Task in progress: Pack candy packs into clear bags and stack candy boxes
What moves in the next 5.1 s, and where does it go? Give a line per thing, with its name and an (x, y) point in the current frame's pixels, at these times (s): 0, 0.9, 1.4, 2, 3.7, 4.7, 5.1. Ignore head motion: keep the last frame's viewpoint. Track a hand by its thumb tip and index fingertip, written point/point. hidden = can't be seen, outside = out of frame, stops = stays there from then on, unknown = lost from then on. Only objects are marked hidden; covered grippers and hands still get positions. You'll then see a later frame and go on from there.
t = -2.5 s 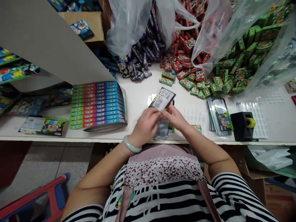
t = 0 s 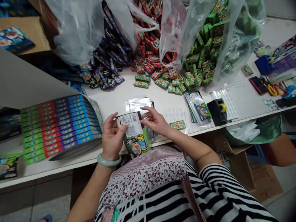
printed black-green candy pouch with clear side: (133, 133) (123, 148) (126, 147) (133, 140) (123, 132) (135, 119) (139, 118)
left hand: (128, 125)/(118, 113) (111, 130)/(109, 131) (116, 134)/(116, 131) (121, 127)/(118, 126) (97, 119)/(95, 115) (126, 128)/(114, 119) (142, 127)/(138, 107)
right hand: (141, 123)/(141, 108) (120, 128)/(126, 125) (125, 131)/(129, 131) (183, 109)/(181, 109) (161, 87)/(161, 82) (164, 99)/(166, 95) (163, 103)/(156, 90)

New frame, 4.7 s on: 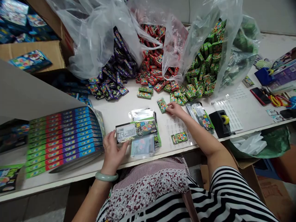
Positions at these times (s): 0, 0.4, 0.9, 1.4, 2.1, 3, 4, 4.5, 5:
printed black-green candy pouch with clear side: (136, 130) (141, 129) (139, 125) (135, 123) (140, 127) (137, 126) (136, 127) (140, 129) (138, 128)
small green candy pack: (162, 105) (162, 107) (164, 105) (163, 105) (158, 119) hidden hidden hidden hidden
small red candy pack: hidden hidden hidden hidden hidden (159, 87) (163, 105) (156, 122) hidden
left hand: (128, 140)/(116, 130) (144, 139)/(141, 118) (141, 133)/(136, 115) (139, 133)/(132, 115) (142, 138)/(136, 117) (140, 137)/(133, 117) (139, 137)/(132, 117) (141, 140)/(134, 119) (142, 139)/(133, 118)
right hand: (166, 109)/(168, 106) (165, 114)/(158, 101) (160, 110)/(164, 99) (162, 110)/(163, 99) (159, 128)/(151, 116) (160, 93)/(158, 89) (162, 113)/(160, 99) (158, 131)/(146, 116) (151, 128)/(146, 115)

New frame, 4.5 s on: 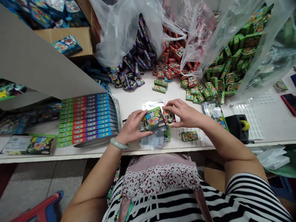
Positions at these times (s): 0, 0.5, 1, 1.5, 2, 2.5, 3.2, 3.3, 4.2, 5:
printed black-green candy pouch with clear side: (152, 120) (150, 119) (141, 119) (137, 118) (142, 118) (146, 118) (152, 122) (151, 120) (127, 124) (138, 119)
small purple candy pack: hidden hidden hidden (166, 94) (179, 105) (177, 103) (165, 115) (163, 114) hidden hidden
small blue candy pack: (67, 46) (67, 46) (67, 46) (67, 46) (67, 46) (67, 46) (67, 46) (67, 46) hidden (178, 100)
left hand: (152, 132)/(148, 110) (153, 131)/(147, 109) (144, 132)/(134, 110) (141, 130)/(131, 109) (146, 130)/(138, 109) (148, 130)/(140, 110) (152, 135)/(147, 113) (153, 133)/(146, 112) (129, 143)/(124, 116) (142, 132)/(134, 111)
right hand: (169, 126)/(160, 109) (163, 122)/(159, 107) (139, 88)/(139, 81) (171, 88)/(170, 93) (178, 97)/(178, 99) (178, 112)/(174, 99) (166, 130)/(159, 108) (164, 127)/(160, 111) (74, 56)/(64, 42) (178, 104)/(181, 100)

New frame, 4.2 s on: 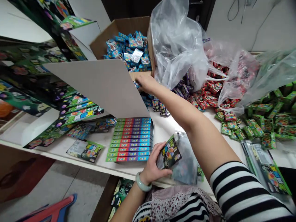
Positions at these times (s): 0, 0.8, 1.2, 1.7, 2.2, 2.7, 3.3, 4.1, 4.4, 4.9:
printed black-green candy pouch with clear side: (169, 153) (179, 149) (187, 149) (190, 154) (193, 160) (194, 175) (181, 178) (190, 185) (189, 189) (190, 190)
small blue candy pack: hidden (215, 133) (212, 135) (218, 155) (216, 165) (200, 158) (181, 162) hidden hidden hidden
left hand: (171, 177)/(166, 143) (181, 164)/(176, 140) (189, 165)/(184, 139) (190, 168)/(189, 143) (192, 174)/(193, 148) (190, 166)/(185, 154) (177, 173)/(170, 157) (185, 166)/(182, 164) (184, 171)/(181, 174) (184, 178)/(184, 176)
right hand: (139, 90)/(136, 81) (215, 136)/(218, 133) (211, 142)/(212, 128) (218, 165)/(211, 147) (215, 174)/(206, 153) (202, 163)/(198, 154) (190, 167)/(191, 157) (193, 168)/(196, 164) (193, 173)/(196, 172) (197, 181)/(198, 179)

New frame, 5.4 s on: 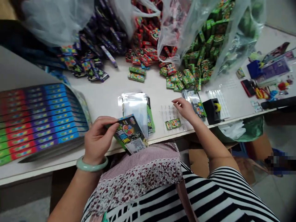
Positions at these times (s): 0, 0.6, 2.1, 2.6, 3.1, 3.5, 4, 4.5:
printed black-green candy pouch with clear side: (130, 134) (134, 134) (131, 137) (64, 133) (87, 116) (11, 91) outside outside
small green candy pack: hidden hidden hidden hidden (59, 101) outside hidden hidden
small red candy pack: hidden hidden hidden hidden (82, 115) (6, 89) outside hidden
small purple candy pack: hidden hidden hidden hidden (99, 125) (44, 106) outside hidden
small blue candy pack: hidden hidden hidden hidden (111, 133) (67, 118) outside hidden
left hand: (120, 124)/(117, 122) (125, 123)/(123, 120) (126, 126)/(125, 122) outside (119, 152)/(123, 149) outside/(15, 128) (16, 135)/(31, 134) outside
right hand: (172, 105)/(169, 104) (178, 109)/(179, 110) (127, 121)/(128, 120) (114, 114)/(119, 114) (87, 117)/(95, 111) (14, 91)/(15, 72) outside (22, 121)/outside

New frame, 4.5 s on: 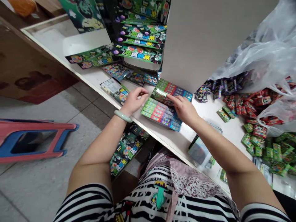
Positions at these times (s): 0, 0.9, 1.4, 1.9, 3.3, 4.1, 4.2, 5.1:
left hand: (149, 95)/(149, 95) (160, 102)/(159, 91) (160, 102)/(159, 90) (174, 18)/(181, 39) (146, 114)/(148, 102) (142, 115)/(139, 113) (141, 114)/(139, 115) (144, 117)/(141, 118)
right hand: (175, 104)/(167, 96) (170, 106)/(175, 94) (162, 117)/(166, 104) (239, 42)/(215, 53) (177, 128)/(174, 118) (179, 131)/(177, 122) stops

